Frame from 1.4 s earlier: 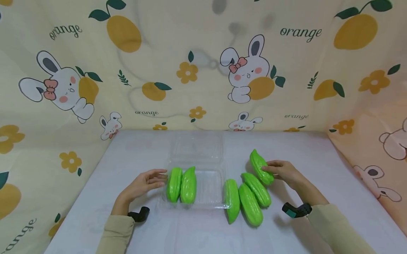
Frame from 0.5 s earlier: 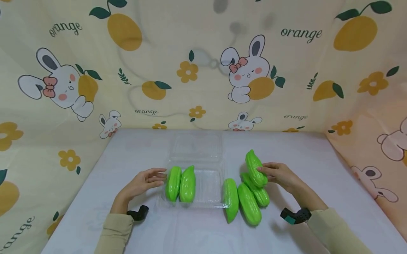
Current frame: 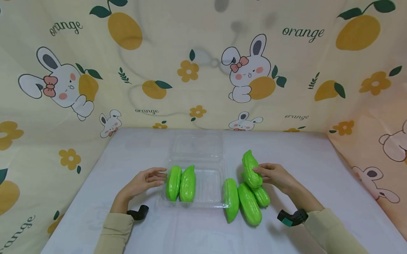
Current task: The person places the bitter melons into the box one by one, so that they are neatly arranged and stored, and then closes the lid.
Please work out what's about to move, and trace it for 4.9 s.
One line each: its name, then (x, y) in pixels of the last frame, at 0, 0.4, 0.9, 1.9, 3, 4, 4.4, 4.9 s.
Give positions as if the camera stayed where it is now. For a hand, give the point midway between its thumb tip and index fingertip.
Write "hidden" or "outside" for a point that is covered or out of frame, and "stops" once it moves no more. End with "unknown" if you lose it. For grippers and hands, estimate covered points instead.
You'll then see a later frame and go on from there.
green bitter melon: (252, 170) (247, 171) (241, 173) (228, 179) (215, 176) (204, 178) (204, 180) (203, 183)
right hand: (258, 169) (253, 171) (247, 172) (235, 178) (223, 175) (211, 178) (211, 180) (211, 185)

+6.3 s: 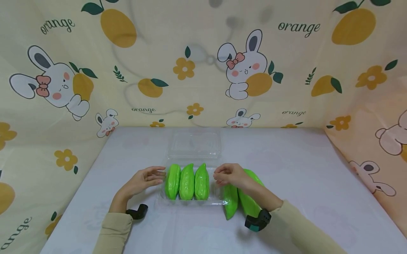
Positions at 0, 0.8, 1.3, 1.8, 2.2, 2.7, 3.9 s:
green bitter melon: (254, 179) (254, 179) (254, 179) (254, 179) (254, 179) (255, 188) (256, 187)
right hand: (218, 176) (233, 169) (241, 163) (246, 163) (247, 166) (247, 171) (248, 172)

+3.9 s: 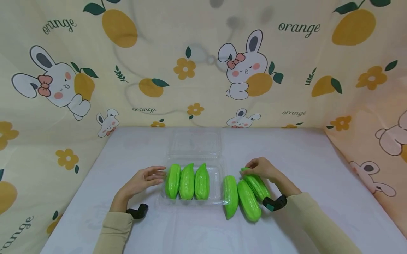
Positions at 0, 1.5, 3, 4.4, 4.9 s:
green bitter melon: (256, 186) (254, 178) (234, 179) (218, 179) (217, 180)
right hand: (248, 172) (248, 161) (232, 161) (220, 160) (218, 162)

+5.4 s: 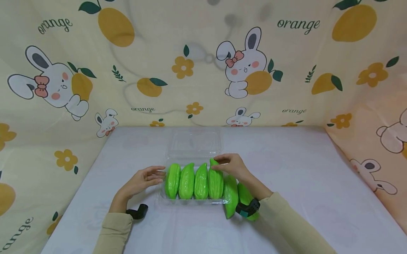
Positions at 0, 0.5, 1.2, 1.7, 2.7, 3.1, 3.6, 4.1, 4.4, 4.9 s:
right hand: (217, 163) (215, 169) (219, 171) (226, 168) (239, 173) (244, 175) (250, 179) (251, 184) stops

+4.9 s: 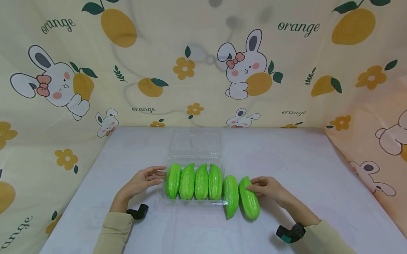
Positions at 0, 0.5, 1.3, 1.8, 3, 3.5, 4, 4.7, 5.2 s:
green bitter melon: (249, 198) (251, 192) (238, 186) (228, 185) (203, 182) (192, 180) (183, 179) (176, 179) (176, 180)
right hand: (252, 186) (254, 180) (243, 173) (233, 172) (211, 169) (201, 167) (192, 166) (186, 167) (193, 169)

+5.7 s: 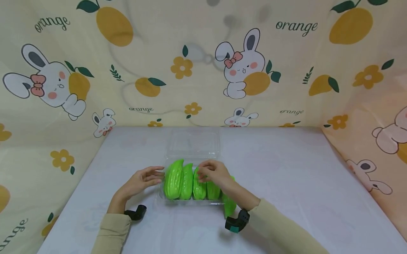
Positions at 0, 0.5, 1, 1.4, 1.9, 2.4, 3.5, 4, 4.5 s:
green bitter melon: (199, 185) (199, 185) (199, 185) (199, 185) (199, 185) (199, 185) (210, 182) (219, 182) (221, 183)
green bitter melon: (213, 188) (213, 188) (213, 188) (213, 188) (213, 188) (213, 188) (224, 181) (233, 182) (233, 182)
green bitter melon: (174, 180) (174, 180) (174, 180) (174, 180) (174, 180) (174, 180) (184, 180) (195, 180) (197, 180)
green bitter melon: (229, 202) (229, 202) (229, 202) (229, 202) (229, 202) (233, 194) (251, 191) (256, 185) (250, 182)
clear plastic clamshell box: (193, 176) (193, 176) (193, 176) (193, 176) (193, 176) (193, 176) (202, 176) (211, 175) (212, 175)
left hand: (166, 174) (166, 175) (166, 175) (166, 174) (166, 175) (166, 174) (175, 174) (185, 175) (186, 176)
right hand: (203, 168) (217, 171) (233, 173) (239, 178) (241, 185) (238, 187) (254, 183) (260, 177) (253, 173)

